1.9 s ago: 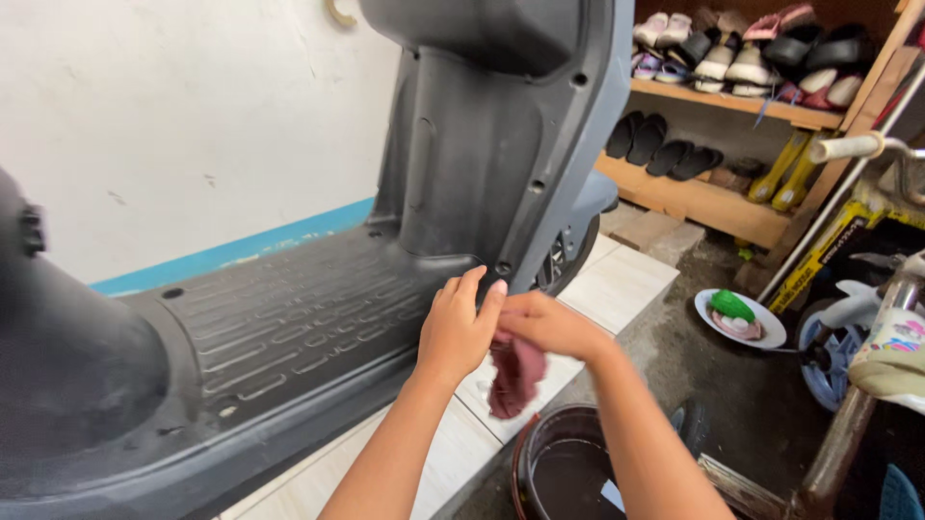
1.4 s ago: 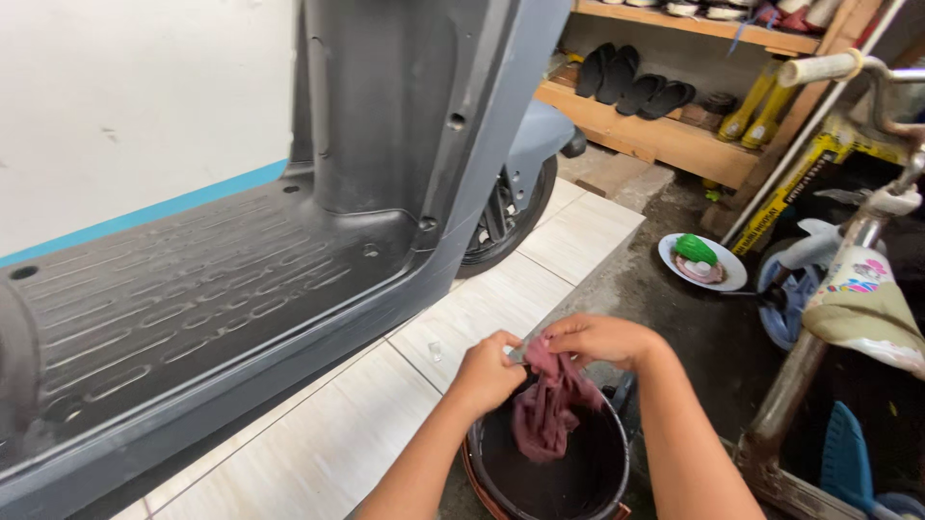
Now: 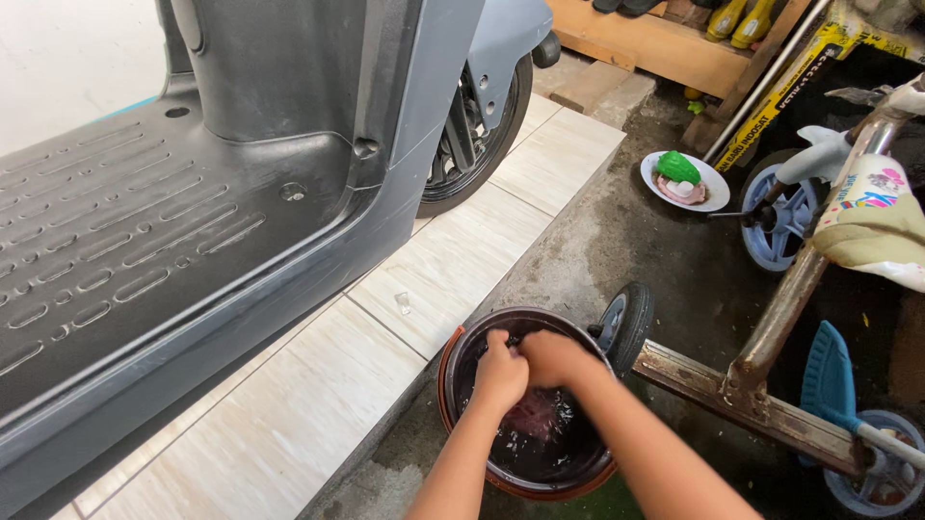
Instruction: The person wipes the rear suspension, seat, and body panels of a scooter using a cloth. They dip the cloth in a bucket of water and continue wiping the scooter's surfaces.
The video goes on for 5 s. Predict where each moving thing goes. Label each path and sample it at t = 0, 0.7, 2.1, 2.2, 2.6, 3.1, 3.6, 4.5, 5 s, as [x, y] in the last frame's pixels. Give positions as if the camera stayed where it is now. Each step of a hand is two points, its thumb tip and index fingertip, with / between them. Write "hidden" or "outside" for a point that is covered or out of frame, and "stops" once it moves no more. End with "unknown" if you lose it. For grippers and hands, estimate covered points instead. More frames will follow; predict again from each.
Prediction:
pink cloth: [533, 412] [533, 343] [522, 345] [527, 347] [536, 361] [535, 358] [490, 334] [321, 245] [80, 257]
left hand: [517, 352]/[501, 332] [508, 353]/[506, 347] [542, 365]/[506, 338] [549, 369]/[507, 345] [563, 385]/[548, 379] [553, 386]/[543, 379] [537, 396]/[537, 392] [254, 191]/[276, 181] outside
right hand: [527, 381]/[527, 366] [530, 331]/[528, 312] [530, 312]/[510, 331] [526, 312]/[512, 323] [521, 338]/[505, 326] [502, 319]/[518, 339] [519, 328]/[525, 341] [378, 282]/[359, 215] [82, 113]/[114, 33]

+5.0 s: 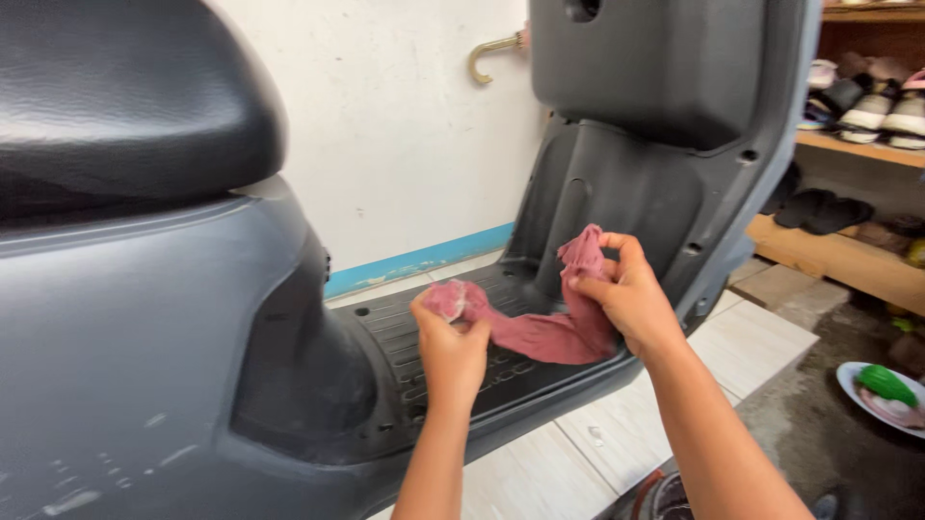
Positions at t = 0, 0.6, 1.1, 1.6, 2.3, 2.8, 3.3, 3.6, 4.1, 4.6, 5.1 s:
pink cloth: [538, 329] [513, 380] [500, 296] [468, 324] [334, 379] [227, 335] [204, 320] [182, 370] [154, 374] [345, 295] [341, 385]
left hand: [481, 318]/[444, 296] [435, 302]/[432, 293] [511, 331]/[487, 300] [450, 281]/[401, 236] [92, 418]/[218, 275] outside/[78, 355] outside outside/[34, 357] unknown
right hand: [577, 275]/[591, 248] [447, 402]/[446, 353] [512, 234]/[507, 250] [459, 282]/[439, 267] [312, 409]/[317, 347] [179, 409]/[195, 314] [129, 394]/[102, 296] [143, 427]/[127, 351] [73, 463]/[5, 388] [342, 310]/[354, 262] [333, 420]/[334, 398]

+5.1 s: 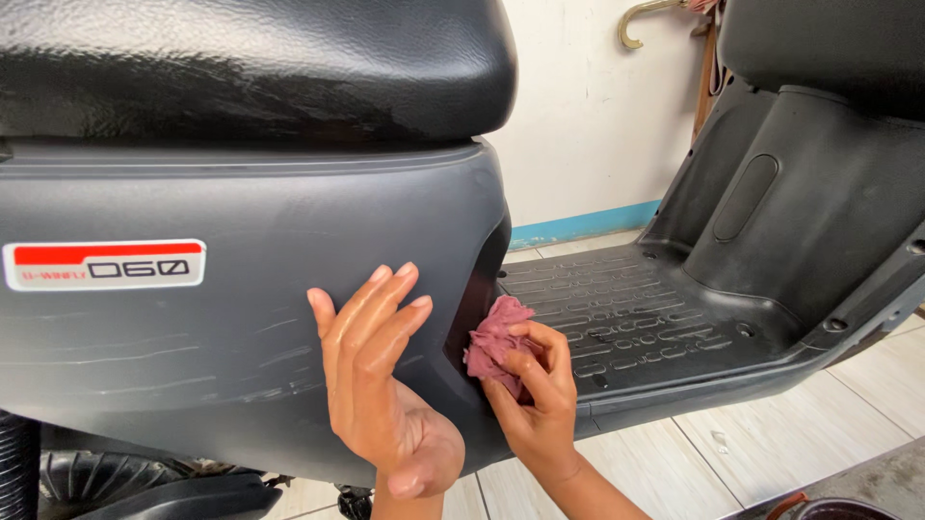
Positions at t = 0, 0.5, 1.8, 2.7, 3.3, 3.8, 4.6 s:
pink cloth: [499, 344] [481, 348] [489, 373] [508, 259] [490, 327] [479, 395] [593, 394]
left hand: [386, 463]/[423, 295] [370, 486]/[420, 299] [371, 455]/[439, 297] [392, 423]/[445, 303] [382, 444]/[454, 298] [326, 471]/[424, 311] [308, 496]/[421, 319]
right hand: [487, 375]/[494, 354] [475, 384]/[475, 362] [487, 379]/[488, 380] [495, 279]/[507, 239] [487, 332]/[481, 329] [475, 425]/[478, 381] [588, 432]/[581, 421]

